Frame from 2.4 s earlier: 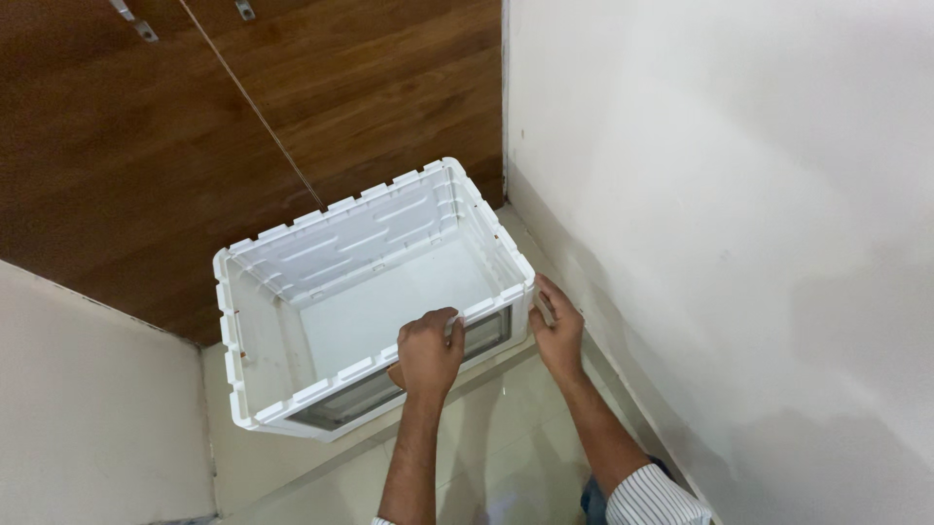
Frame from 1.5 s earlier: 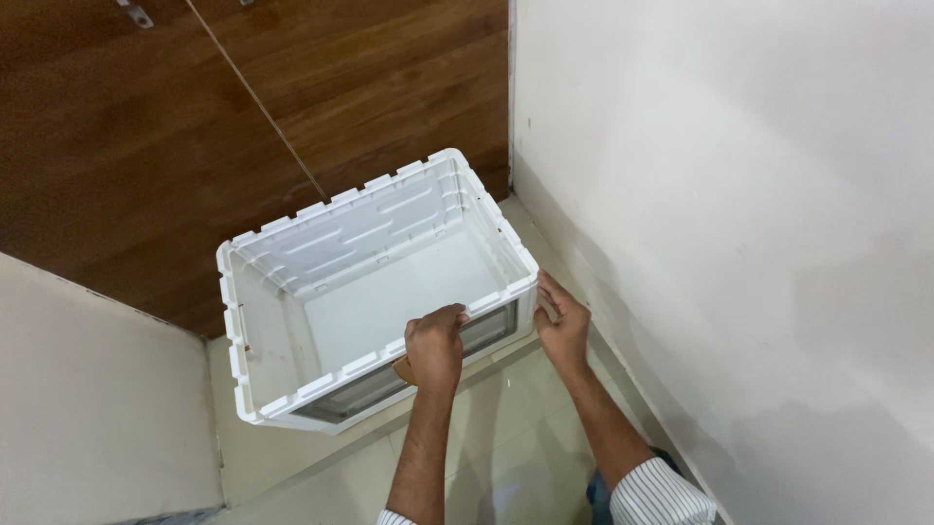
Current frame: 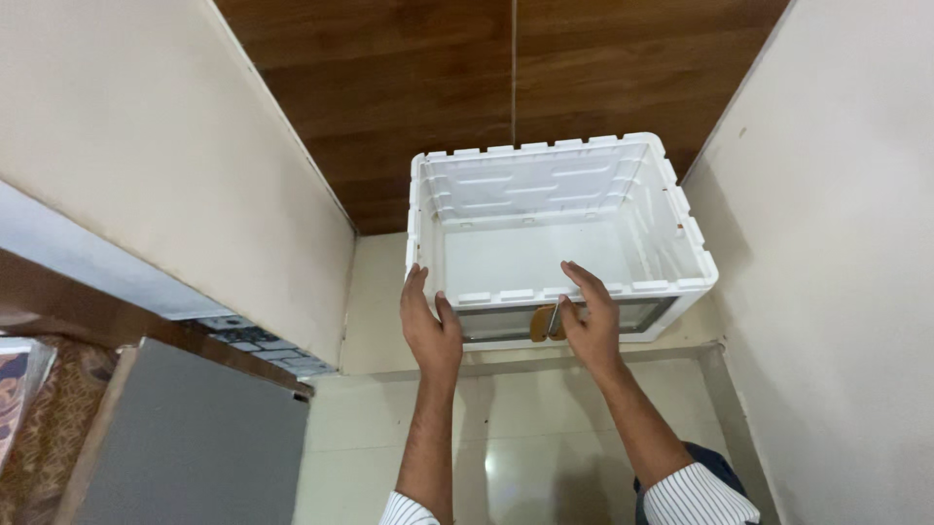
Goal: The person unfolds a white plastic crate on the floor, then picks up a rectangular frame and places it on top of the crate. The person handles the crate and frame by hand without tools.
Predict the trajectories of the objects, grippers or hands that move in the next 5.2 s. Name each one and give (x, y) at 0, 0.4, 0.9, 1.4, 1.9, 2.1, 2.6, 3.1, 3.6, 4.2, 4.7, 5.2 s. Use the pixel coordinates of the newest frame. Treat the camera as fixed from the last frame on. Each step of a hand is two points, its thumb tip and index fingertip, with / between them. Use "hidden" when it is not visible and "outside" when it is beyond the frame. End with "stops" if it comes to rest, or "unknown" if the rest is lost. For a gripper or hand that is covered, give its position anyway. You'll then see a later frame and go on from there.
white folding plastic crate: (552, 241) (554, 241) (553, 237) (551, 237) (540, 210) stops
left hand: (436, 296)/(423, 270) (407, 304)/(392, 282) (411, 296)/(407, 280) (411, 296)/(407, 279) (408, 296)/(401, 273) (392, 291)/(390, 265) (369, 273)/(366, 231) outside/(122, 185) unknown
right hand: (562, 296)/(566, 266) (520, 304)/(514, 284) (515, 296)/(506, 287) (515, 296)/(505, 285) (528, 298)/(534, 264) (552, 277)/(554, 249) (649, 189)/(607, 169) outside unknown

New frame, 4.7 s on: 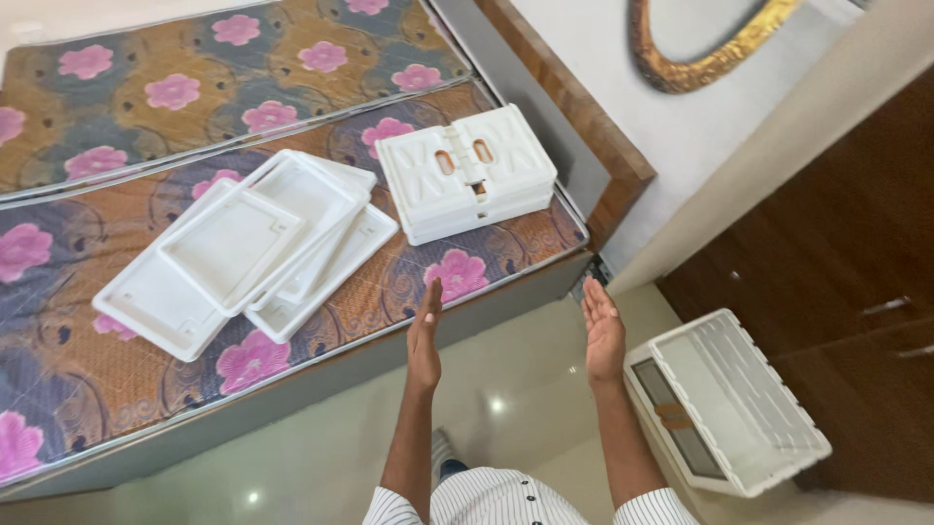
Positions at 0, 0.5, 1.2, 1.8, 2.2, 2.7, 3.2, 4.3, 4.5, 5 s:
white rectangular plastic frame: (263, 229) (263, 229) (263, 229) (263, 229) (263, 229) (263, 229) (253, 227) (270, 217) (282, 205) (302, 194)
left hand: (428, 313)/(431, 282) (290, 310)/(293, 281) (299, 279)/(298, 261) (296, 271)/(291, 261) (280, 271)/(277, 268) (280, 286)/(277, 286) (268, 294)/(279, 294) (270, 283)/(272, 281) (275, 275)/(276, 273) (282, 275)/(285, 271)
right hand: (614, 308)/(595, 280) (465, 265)/(449, 245) (418, 217)/(400, 210) (374, 210)/(357, 214) (351, 223)/(340, 229) (343, 243)/(338, 246) (340, 239)/(347, 251) (361, 230)/(358, 233) (375, 225)/(371, 228) (393, 220)/(389, 222)

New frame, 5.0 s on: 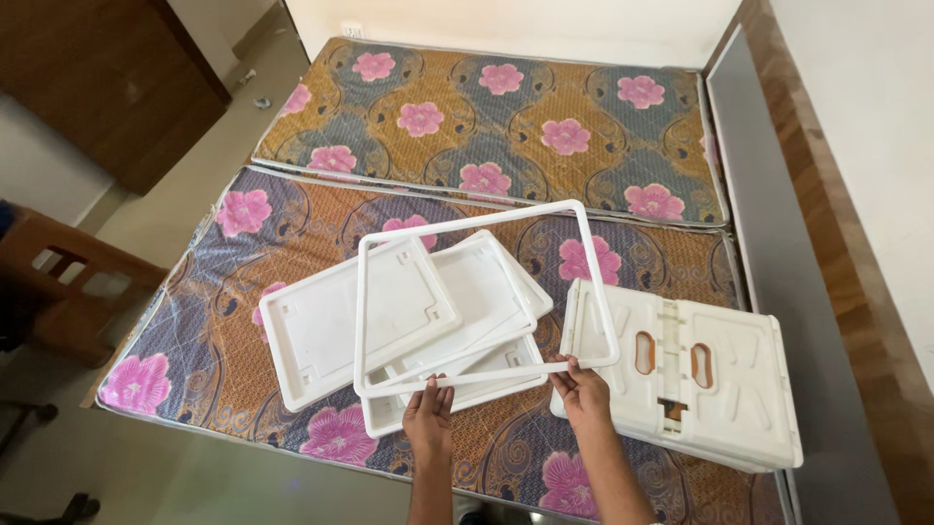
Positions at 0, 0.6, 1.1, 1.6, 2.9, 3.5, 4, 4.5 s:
white rectangular plastic frame: (485, 298) (532, 315) (561, 321) (604, 345) (767, 514) outside outside outside
left hand: (428, 383)/(433, 376) (445, 413)/(448, 403) (464, 411)/(465, 398) (491, 406)/(493, 394) (592, 471)/(600, 459) outside outside outside
right hand: (573, 360)/(566, 358) (631, 395)/(624, 392) (658, 411)/(650, 405) (691, 459)/(682, 450) outside outside outside outside

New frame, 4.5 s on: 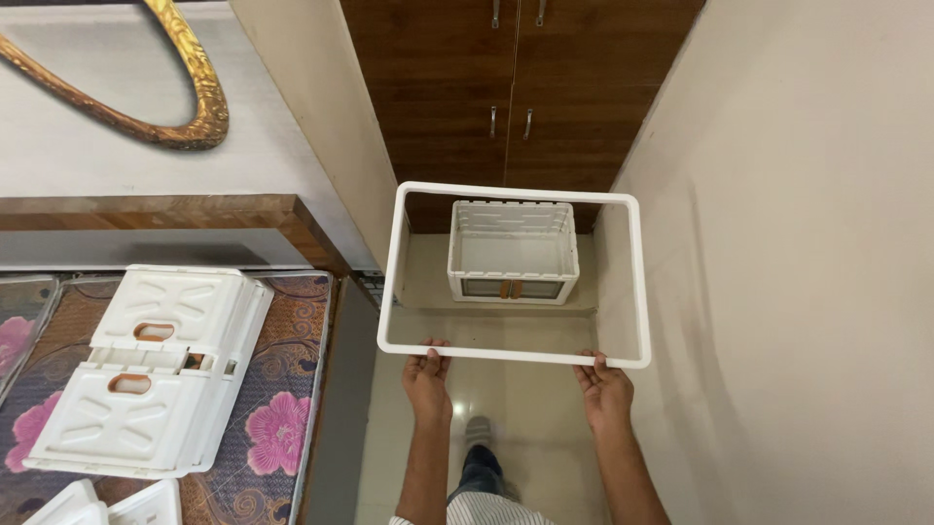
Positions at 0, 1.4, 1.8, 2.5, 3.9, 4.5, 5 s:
white rectangular plastic frame: (515, 273) (505, 228) (504, 234) (501, 236) (500, 234) stops
left hand: (432, 349)/(431, 340) (458, 271)/(457, 269) (460, 274)/(459, 273) (460, 275)/(461, 272) (445, 269)/(436, 268) stops
right hand: (601, 355)/(594, 353) (551, 277)/(547, 277) (546, 280)/(543, 279) (540, 277)/(537, 276) (559, 271)/(565, 269) stops

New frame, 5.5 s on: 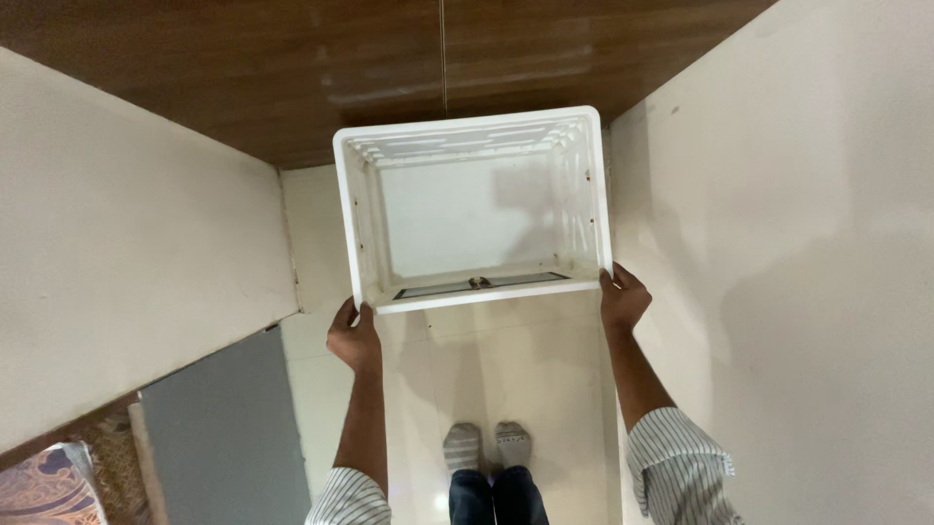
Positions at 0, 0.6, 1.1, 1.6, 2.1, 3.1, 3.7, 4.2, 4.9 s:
white rectangular plastic frame: (471, 209) (472, 207) (471, 213) (471, 215) (471, 215) (466, 231) stops
left hand: (364, 306)/(356, 298) (364, 307)/(350, 278) (361, 303)/(351, 260) (356, 305)/(347, 243) (351, 296)/(348, 240) (326, 390)/(336, 339) outside outside outside
right hand: (604, 269)/(613, 259) (604, 271)/(609, 241) (608, 269)/(605, 225) (603, 270)/(602, 210) (601, 267)/(600, 207) (631, 315)/(623, 284) outside/(684, 411) outside outside

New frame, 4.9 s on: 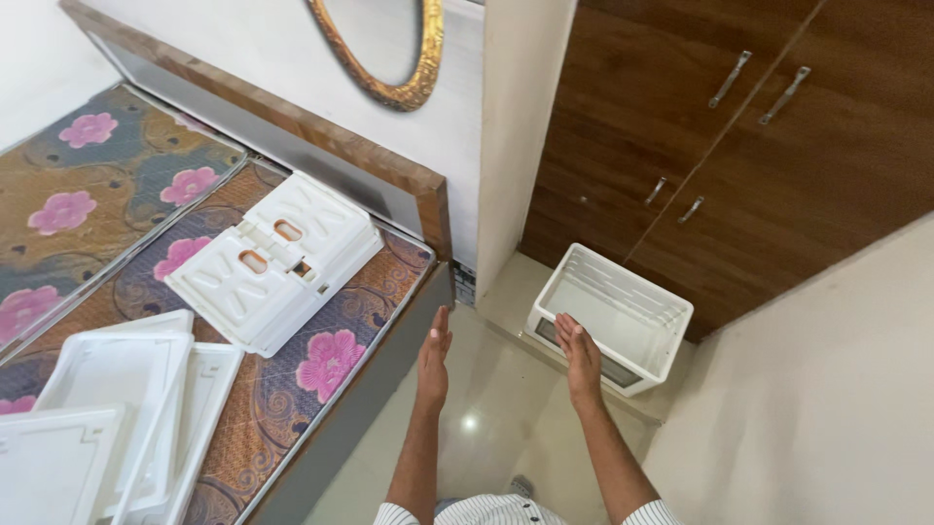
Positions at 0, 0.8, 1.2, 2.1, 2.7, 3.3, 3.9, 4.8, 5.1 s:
white plastic lid panel: (51, 470) (51, 470) (51, 470) (51, 470) (51, 470) (51, 470) (55, 431) stops
left hand: (432, 331)/(441, 310) (226, 345)/(243, 319) (131, 404)/(148, 374) (65, 476)/(68, 460) (65, 502)/(70, 490) (61, 494)/(58, 494) (102, 510)/(70, 508) (99, 518)/(87, 511) (104, 519)/(92, 514)
right hand: (581, 328)/(566, 315) (383, 288)/(375, 282) (295, 299)/(288, 297) (161, 322)/(154, 331) (139, 360)/(137, 369) (144, 371)/(148, 367) (176, 385)/(151, 366) (166, 370)/(148, 368) (169, 369)/(150, 368)

